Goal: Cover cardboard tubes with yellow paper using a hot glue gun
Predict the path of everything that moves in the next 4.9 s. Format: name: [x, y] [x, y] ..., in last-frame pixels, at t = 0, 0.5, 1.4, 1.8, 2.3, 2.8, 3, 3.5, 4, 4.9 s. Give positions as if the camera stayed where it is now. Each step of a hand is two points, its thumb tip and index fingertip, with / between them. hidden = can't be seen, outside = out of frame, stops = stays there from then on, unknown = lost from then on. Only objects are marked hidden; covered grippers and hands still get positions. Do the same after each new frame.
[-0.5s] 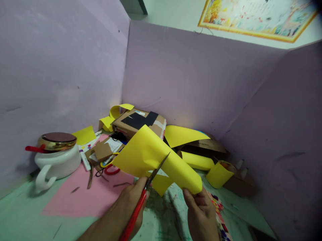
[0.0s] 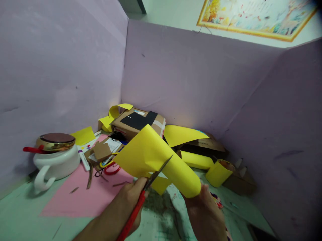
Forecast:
cardboard tube wrapped in yellow paper: [184, 176] [187, 175] [187, 176] [188, 175] [189, 174] [187, 175] [187, 175] [190, 175] stops
left hand: [146, 191]/[150, 192] [140, 191]/[150, 184] [139, 190]/[149, 178] [138, 194]/[150, 177] [151, 193]/[148, 190] [148, 197]/[146, 190] [147, 195]/[146, 189] [149, 196]/[148, 183] [148, 196]/[148, 186] [144, 188]/[146, 180]
right hand: [194, 185]/[187, 180] [190, 183]/[186, 171] [192, 183]/[186, 172] unknown

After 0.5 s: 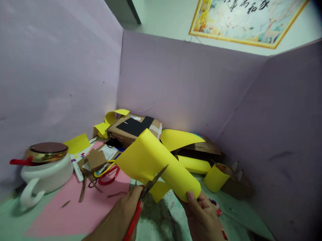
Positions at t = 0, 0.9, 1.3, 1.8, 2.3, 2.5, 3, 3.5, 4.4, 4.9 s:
curled yellow paper sheet: [141, 157] [141, 158] [139, 160] [136, 162] [135, 162] [135, 162] [138, 162] [139, 161] stops
left hand: [136, 201]/[146, 193] [135, 200]/[146, 186] [134, 204]/[146, 185] [148, 203]/[145, 199] [144, 207]/[142, 199] [143, 205]/[142, 198] [145, 206]/[145, 192] [145, 206]/[144, 195] [141, 198]/[143, 189] [141, 204]/[149, 190]

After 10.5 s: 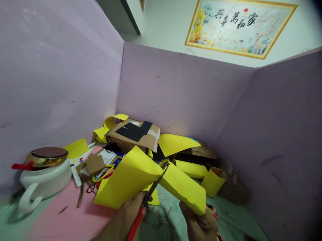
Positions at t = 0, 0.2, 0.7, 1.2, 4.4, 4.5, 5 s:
scissors with red and yellow handles: [144, 203] [143, 204] [142, 198] [143, 200] [133, 200] [136, 198] [139, 207]
cardboard tube wrapped in yellow paper: [185, 188] [185, 188] [183, 185] [189, 184] [181, 224] [181, 224] [191, 240]
left hand: [142, 205]/[151, 201] [143, 203]/[150, 201] [143, 200]/[148, 199] [134, 209]/[141, 195] [140, 205]/[143, 189] [141, 204]/[144, 189] unknown
right hand: [180, 203]/[180, 199] [179, 206]/[180, 199] [180, 200]/[180, 193] [201, 189]/[200, 187] outside/[171, 208] outside/[172, 209] outside/[172, 222]

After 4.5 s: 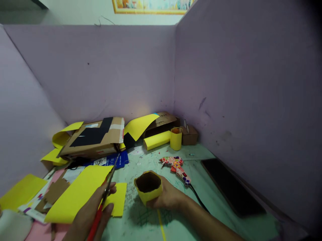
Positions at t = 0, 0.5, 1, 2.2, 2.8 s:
scissors with red and yellow handles: [104, 197] [111, 201] [117, 206] [116, 208] [120, 207]
cardboard tube wrapped in yellow paper: [149, 188] [153, 196] [152, 197] [152, 192] [149, 190]
right hand: [148, 212]/[140, 183] [153, 216]/[140, 193] [152, 220]/[138, 192] [151, 214]/[138, 185] [148, 212]/[142, 185]

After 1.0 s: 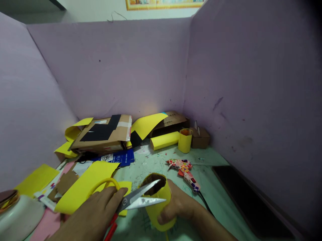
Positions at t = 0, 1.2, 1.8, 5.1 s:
cardboard tube wrapped in yellow paper: [158, 202] [159, 196] [154, 193] [158, 179]
left hand: [105, 215]/[126, 192] [104, 214]/[120, 198] [105, 210]/[127, 194] unknown
right hand: [157, 227]/[143, 194] [156, 220]/[144, 187] [153, 216]/[147, 187] [154, 181]/[159, 170]

